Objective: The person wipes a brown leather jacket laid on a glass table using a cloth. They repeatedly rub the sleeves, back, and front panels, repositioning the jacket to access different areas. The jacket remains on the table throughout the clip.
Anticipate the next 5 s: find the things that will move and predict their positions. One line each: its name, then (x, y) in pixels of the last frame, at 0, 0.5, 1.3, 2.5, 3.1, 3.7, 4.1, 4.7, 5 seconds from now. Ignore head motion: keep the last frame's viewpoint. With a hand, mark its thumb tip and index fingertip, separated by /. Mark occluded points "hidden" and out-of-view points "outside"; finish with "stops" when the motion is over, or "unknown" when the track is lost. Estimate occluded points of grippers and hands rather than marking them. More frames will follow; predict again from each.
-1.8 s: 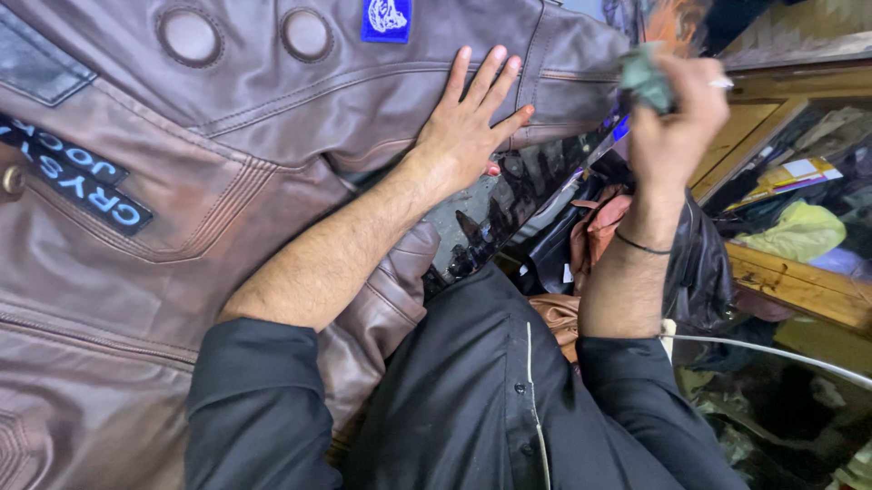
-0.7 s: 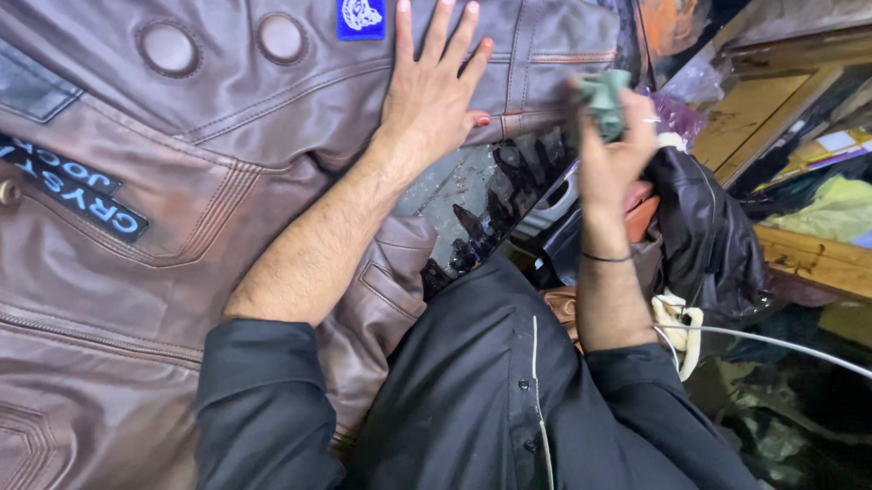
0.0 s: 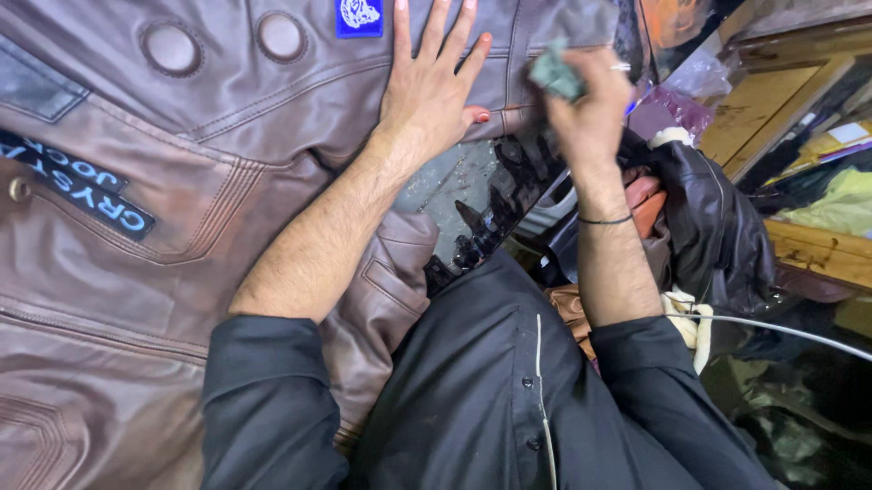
brown leather jacket: (188, 234) (188, 234) (188, 234) (188, 234) (188, 234) (177, 292) (211, 260) (199, 228) (210, 241)
green cloth with orange stain: (556, 73) (612, 103) (571, 82) (525, 133) (541, 130) (642, 120) (610, 77) (613, 74) (613, 84)
left hand: (490, 118)/(491, 32) (489, 116)/(488, 29) (493, 114)/(491, 29) (415, 130)/(408, 45) (408, 130)/(405, 44) (331, 106)/(317, 80) (386, 169)/(390, 145) (253, 126)/(255, 112) (331, 151)/(296, 149)
right hand: (562, 76)/(573, 58) (612, 100)/(634, 89) (567, 88)/(583, 67) (528, 142)/(525, 115) (536, 136)/(545, 107) (640, 113)/(653, 97) (617, 82)/(639, 56) (620, 85)/(637, 61) (618, 87)/(630, 66)

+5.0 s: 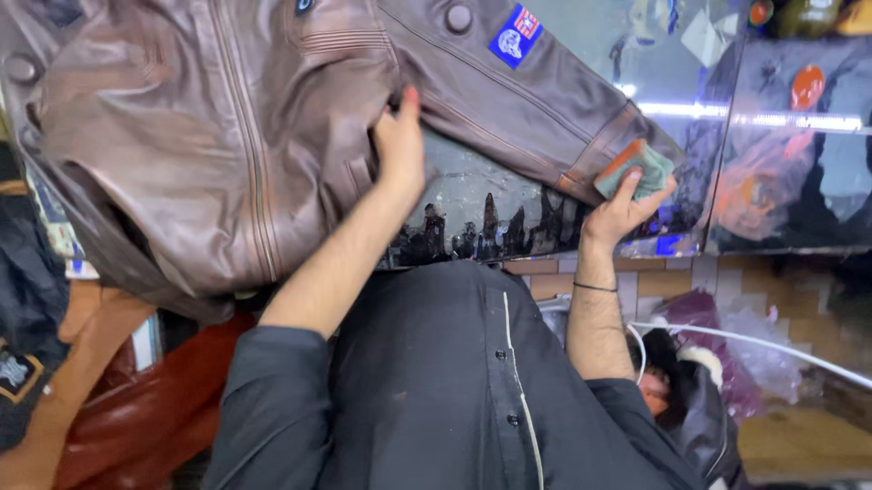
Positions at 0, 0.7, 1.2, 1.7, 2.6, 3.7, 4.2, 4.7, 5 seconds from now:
brown leather jacket: (300, 95) (313, 78) stops
green cloth with orange stain: (634, 170) (580, 137) (531, 86) (582, 100) (617, 137) (477, 74) (456, 54) (432, 30) (432, 27)
left hand: (415, 88)/(392, 93) (455, 82)/(475, 40) (461, 75)/(490, 26) (469, 75)/(497, 24) (471, 75)/(500, 27) (458, 74)/outside (408, 41)/outside (377, 22)/outside (378, 25)/outside
right hand: (636, 172)/(650, 164) (588, 147)/(595, 120) (543, 96)/(534, 65) (583, 103)/(575, 75) (624, 146)/(616, 122) (499, 89)/(486, 55) (473, 74)/(457, 31) (443, 42)/(422, 8) (444, 35)/(423, 7)

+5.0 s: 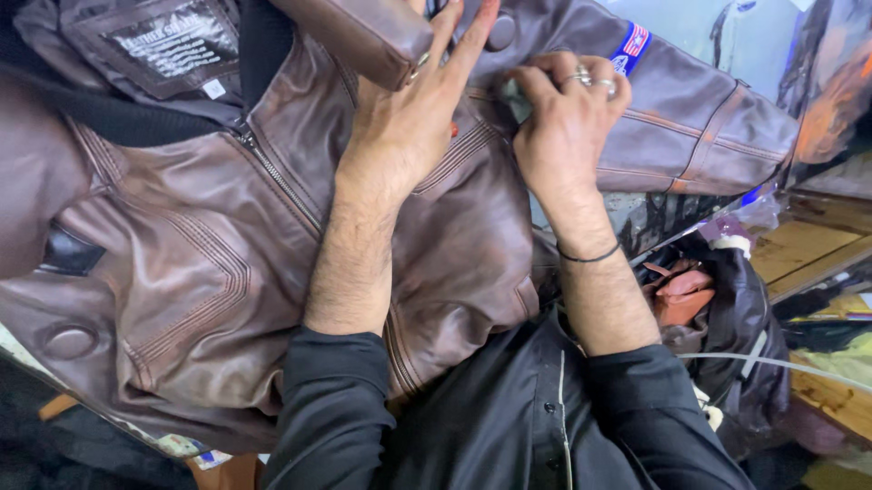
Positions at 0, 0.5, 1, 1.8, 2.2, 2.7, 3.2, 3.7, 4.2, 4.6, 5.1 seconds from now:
brown leather jacket: (327, 197) (327, 197) (327, 197) (329, 192) (320, 197) (323, 209) (326, 207) (321, 205) (335, 205) (354, 198) (354, 198)
green cloth with orange stain: (515, 99) (598, 127) (618, 135) (616, 128) (546, 120) (495, 98) (550, 148) (622, 141) (516, 144) (655, 138) (529, 141)
left hand: (444, 115)/outside (449, 131)/(487, 4) (520, 146)/(529, 62) (506, 264)/(475, 228) (514, 255)/(478, 219) (507, 250)/(473, 220) (500, 246)/(474, 218) (498, 248)/(473, 214) (505, 243)/(474, 209) (526, 232)/(530, 198) (508, 169)/(572, 59)
right hand: (531, 104)/(499, 77) (612, 143)/(594, 113) (615, 147)/(618, 119) (617, 117)/(619, 97) (520, 137)/(539, 114) (488, 121)/(496, 87) (537, 161)/(551, 129) (604, 139)/(620, 127) (532, 149)/(545, 117) (654, 155)/(656, 127) (564, 145)/(548, 132)

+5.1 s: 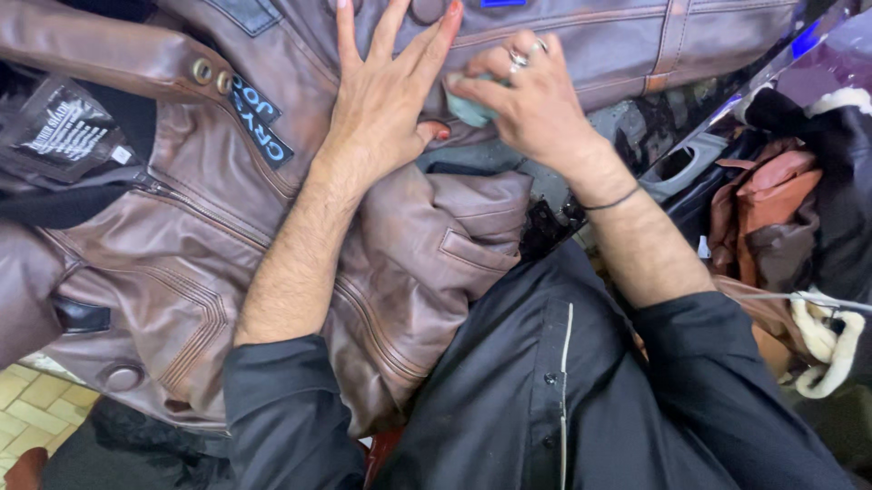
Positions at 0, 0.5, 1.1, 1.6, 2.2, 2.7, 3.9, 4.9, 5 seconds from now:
brown leather jacket: (293, 207) (293, 207) (293, 207) (293, 207) (293, 207) (293, 212) (103, 58) (249, 245) (264, 257)
green cloth with orange stain: (469, 103) (448, 110) (640, 43) (587, 79) (786, 14) (851, 18) outside outside (745, 25)
left hand: (449, 142)/(455, 7) (449, 145)/(460, 8) (450, 151)/(453, 11) (450, 154)/(462, 21) (328, 59)/(307, 45) outside/(21, 6) outside (447, 319)/(441, 313) (396, 293)/(379, 289)
right hand: (514, 95)/(483, 88) (474, 110)/(459, 82) (604, 67)/(623, 44) (623, 82)/(620, 51) (775, 22)/outside outside outside (788, 4)/outside (758, 25)/outside

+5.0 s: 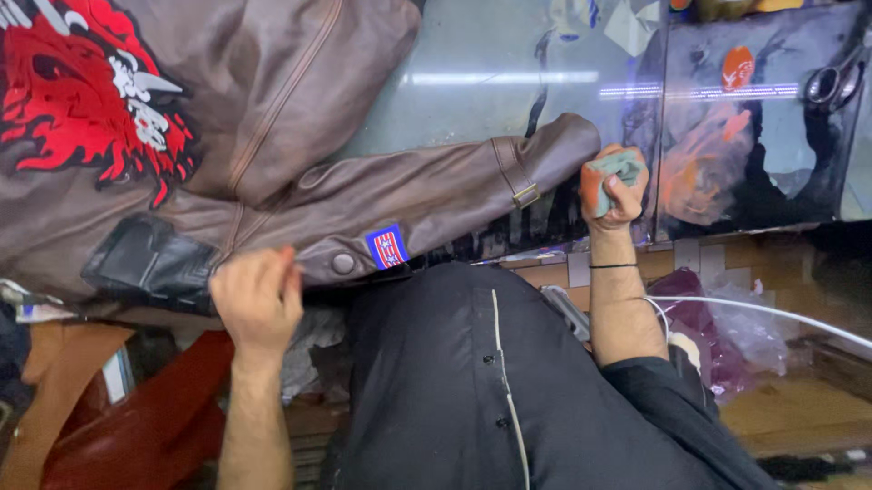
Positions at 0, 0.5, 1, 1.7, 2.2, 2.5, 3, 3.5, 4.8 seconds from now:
brown leather jacket: (218, 143) (210, 166) (254, 137) (220, 127) (226, 112) (205, 119) stops
green cloth with orange stain: (610, 181) (592, 205) (676, 175) (593, 162) (602, 121) (658, 138) (619, 84) (583, 66) (578, 199)
left hand: (298, 272)/(287, 256) (249, 227)/(234, 217) (142, 157)/(133, 161) (525, 174)/(529, 115) (519, 186)/(530, 128) (532, 170)/(540, 112) (532, 175)/(532, 115) (535, 175)/(535, 115) (530, 181)/(533, 128)
right hand: (616, 181)/(611, 161) (589, 206)/(583, 187) (649, 175)/(660, 145) (590, 165)/(586, 150) (622, 116)/(621, 96) (673, 135)/(659, 118) (615, 84)/(612, 67) (574, 70)/(576, 62) (570, 210)/(575, 194)

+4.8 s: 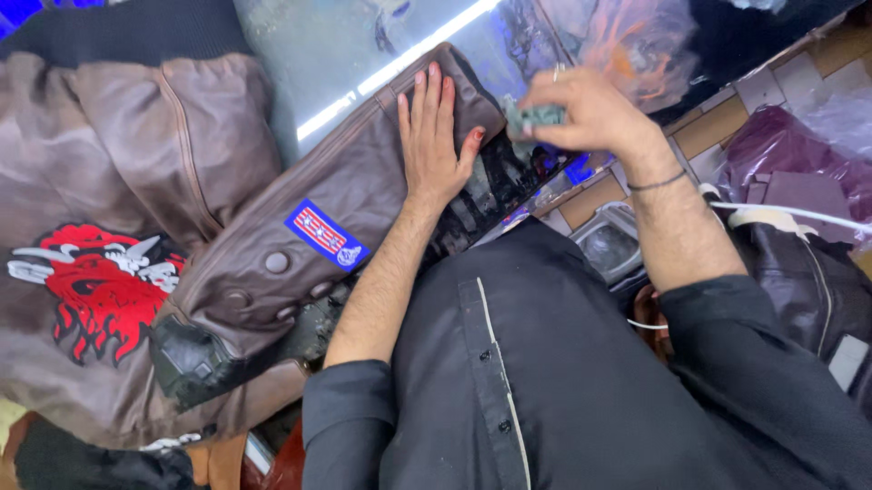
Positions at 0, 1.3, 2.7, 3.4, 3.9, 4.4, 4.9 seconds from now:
brown leather jacket: (198, 252) (193, 254) (153, 271) (139, 267) stops
green cloth with orange stain: (531, 118) outside outside outside (556, 15) (555, 9) (435, 81)
left hand: (478, 128)/(445, 78) (468, 126)/(432, 62) (452, 124)/(433, 60) (455, 122)/(436, 60) (445, 122)/(405, 62) (440, 120)/(402, 62) (437, 117)/(395, 56)
right hand: (530, 135)/(525, 115) outside outside outside (578, 6)/outside (565, 0)/outside (453, 81)/(441, 45)

